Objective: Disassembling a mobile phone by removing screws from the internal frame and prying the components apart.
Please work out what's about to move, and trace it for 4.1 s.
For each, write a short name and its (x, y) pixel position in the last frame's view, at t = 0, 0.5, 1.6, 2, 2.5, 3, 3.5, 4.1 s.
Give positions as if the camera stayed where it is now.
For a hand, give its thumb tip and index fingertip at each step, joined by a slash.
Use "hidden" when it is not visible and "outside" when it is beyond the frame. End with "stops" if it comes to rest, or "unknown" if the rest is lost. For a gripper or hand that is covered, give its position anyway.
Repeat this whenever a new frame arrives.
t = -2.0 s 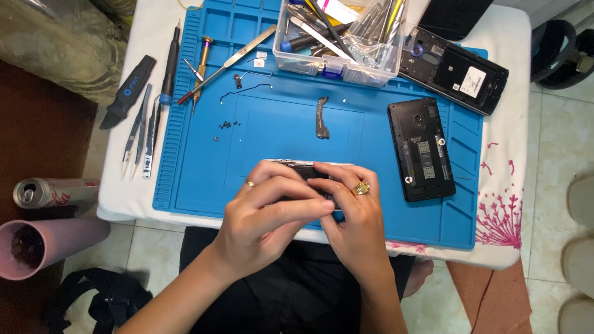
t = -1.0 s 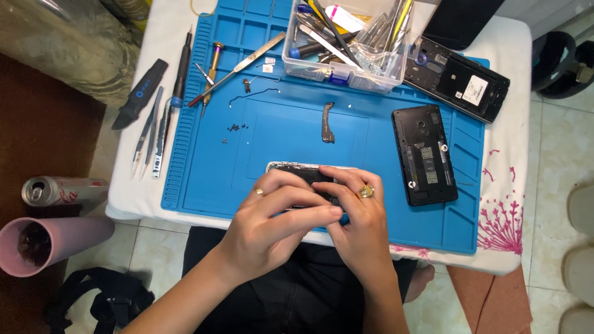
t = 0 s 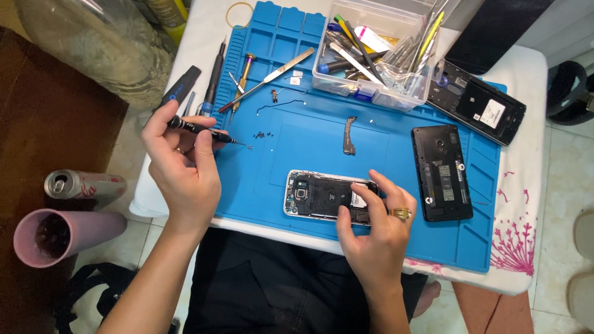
opened white-framed smartphone: (330, 198) (317, 196) (323, 197) (324, 198) (320, 198) stops
black precision screwdriver: (206, 132) (206, 131) (298, 186) (306, 188) (308, 197) (309, 207) hidden hidden
left hand: (203, 131)/(176, 105) (202, 130)/(175, 106) (292, 186)/(274, 155) (300, 188)/(285, 157) (310, 208)/(302, 180) (321, 214)/(317, 192) (352, 224)/(373, 225) (358, 225)/(369, 220)
right hand: (345, 206)/(353, 189) (347, 207)/(346, 199) (329, 212)/(339, 200) (333, 209)/(340, 211) (345, 201)/(348, 204) stops

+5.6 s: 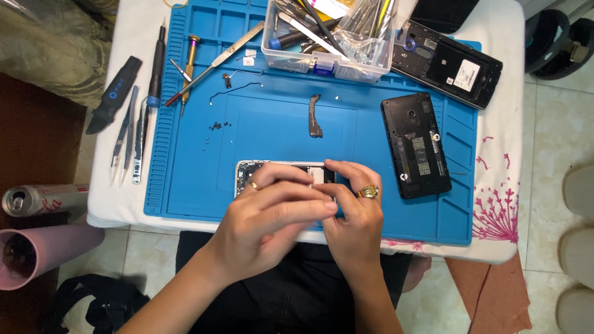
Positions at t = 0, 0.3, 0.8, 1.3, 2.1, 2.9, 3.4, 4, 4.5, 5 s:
black precision screwdriver: hidden hidden hidden hidden hidden hidden (271, 179) (272, 180) (280, 194) (288, 193)
left hand: (319, 218)/(330, 207) (318, 217)/(335, 210) (318, 218)/(330, 208) (315, 211)/(339, 216) (315, 212)/(335, 211) (306, 211)/(315, 199) (271, 185)/(249, 148) (273, 186)/(251, 152) (289, 203)/(276, 184) (299, 192)/(288, 177)
right hand: (319, 186)/(316, 189) (320, 186)/(315, 188) (316, 187)/(315, 190) (313, 189)/(312, 190) (317, 187)/(315, 191) (317, 188)/(320, 195) (305, 192)/(310, 197) (304, 193)/(308, 197) (316, 190)/(312, 182) (316, 193)/(312, 180)

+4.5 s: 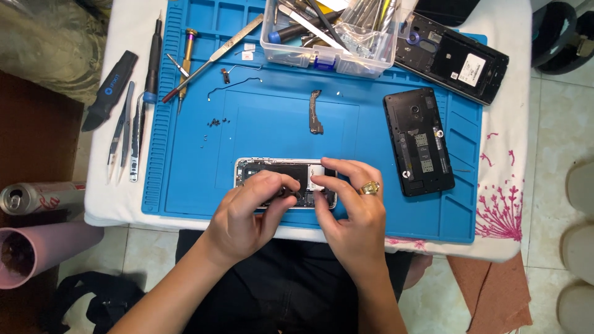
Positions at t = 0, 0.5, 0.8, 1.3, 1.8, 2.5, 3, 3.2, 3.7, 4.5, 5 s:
black precision screwdriver: (280, 192) (289, 191) hidden hidden hidden hidden hidden hidden hidden hidden (134, 136)
left hand: (290, 201)/(277, 183) (300, 191)/(289, 176) (319, 197)/(331, 197) (326, 199)/(337, 189) (329, 210)/(333, 190) (322, 196)/(333, 185) (332, 204)/(340, 189) (324, 196)/(342, 187) (316, 199)/(336, 188) (292, 193)/(304, 186) (143, 138)/(83, 111)
right hand: (318, 188)/(313, 180) (318, 191)/(314, 178) (319, 189)/(315, 178) (320, 188)/(317, 178) (316, 188)/(315, 177) (320, 189)/(316, 178) (325, 191)/(314, 175) (320, 189)/(318, 174) (319, 188)/(316, 174) (320, 190)/(309, 183) (307, 188)/(309, 168)

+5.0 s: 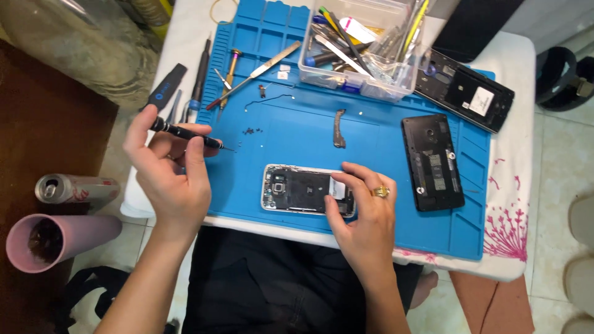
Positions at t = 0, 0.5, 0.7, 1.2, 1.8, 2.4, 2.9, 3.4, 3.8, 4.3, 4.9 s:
black precision screwdriver: (189, 135) (191, 132) (188, 133) (198, 140) (191, 136) (198, 116) (199, 120) (330, 106) (339, 112) (237, 177) (233, 207)
small dark curved phone bracket: (338, 129) (338, 129) (338, 129) (338, 129) (338, 129) (338, 129) (338, 129) (338, 129) (341, 134) (319, 171) (288, 226)
left hand: (196, 138)/(155, 111) (196, 135)/(160, 109) (192, 135)/(153, 109) (203, 143)/(163, 112) (192, 139)/(154, 105) (196, 116)/(164, 78) (189, 110)/(189, 75) (337, 156)/(337, 114) (338, 135)/(326, 128) (278, 175)/(265, 169) (279, 262)/(271, 202)
right hand: (329, 196)/(333, 177) (332, 194)/(331, 179) (332, 194)/(330, 180) (332, 195)/(330, 179) (354, 193)/(339, 174) (351, 192)/(345, 173) (351, 192)/(342, 175) (350, 194)/(340, 175) (347, 193)/(340, 175) (338, 193)/(336, 183) (287, 235)/(296, 220)

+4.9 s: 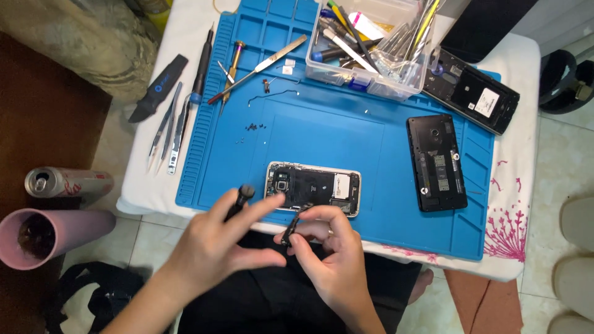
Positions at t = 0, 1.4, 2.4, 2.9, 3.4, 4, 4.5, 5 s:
black precision screwdriver: (236, 206) (247, 156) (249, 155) (254, 137) (259, 134) (272, 131) (273, 128) (278, 128)
small dark curved phone bracket: (292, 225) (272, 183) stops
left hand: (282, 262)/(276, 202) (271, 210)/(272, 162) (271, 205)/(276, 163) (267, 186)/(274, 168) (271, 177)/(271, 168) (265, 166)/(273, 167) (273, 162)/(274, 162) (273, 160)/(274, 163)
right hand: (292, 235)/(301, 220) (285, 207)/(291, 180) (287, 203)/(274, 185) (277, 207)/(279, 188) (272, 204)/(275, 201) (275, 204)/(275, 201) (288, 204)/(272, 196) (287, 206)/(278, 202)

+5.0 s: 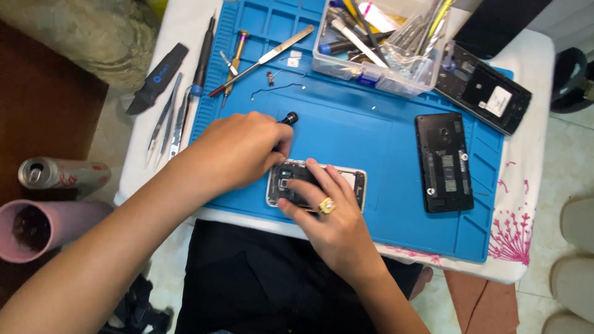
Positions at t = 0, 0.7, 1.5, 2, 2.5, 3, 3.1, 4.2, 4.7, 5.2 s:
opened white-framed smartphone: (316, 187) (316, 187) (313, 188) (316, 186) (316, 188) (316, 186) (316, 186) (315, 188) (322, 196) (323, 204)
black precision screwdriver: (283, 124) (280, 125) (271, 137) (261, 158) (266, 170) (267, 170) (267, 169) (241, 154) (259, 160) (256, 169)
left hand: (278, 157)/(278, 161) (278, 158)/(278, 159) (276, 177)/(280, 166) (266, 196)/(261, 192) (266, 206)/(262, 208) (270, 207)/(263, 206) (270, 206)/(264, 207) (240, 176)/(265, 171) (275, 185)/(281, 183) (276, 195)/(284, 191)
right hand: (292, 205)/(282, 201) (292, 205)/(283, 202) (278, 203)/(284, 201) (279, 198)/(286, 202) (280, 198)/(292, 203) (283, 195)/(291, 205) (283, 196)/(291, 205) (281, 195)/(275, 153) (281, 201)/(288, 178) (289, 196)/(291, 194)

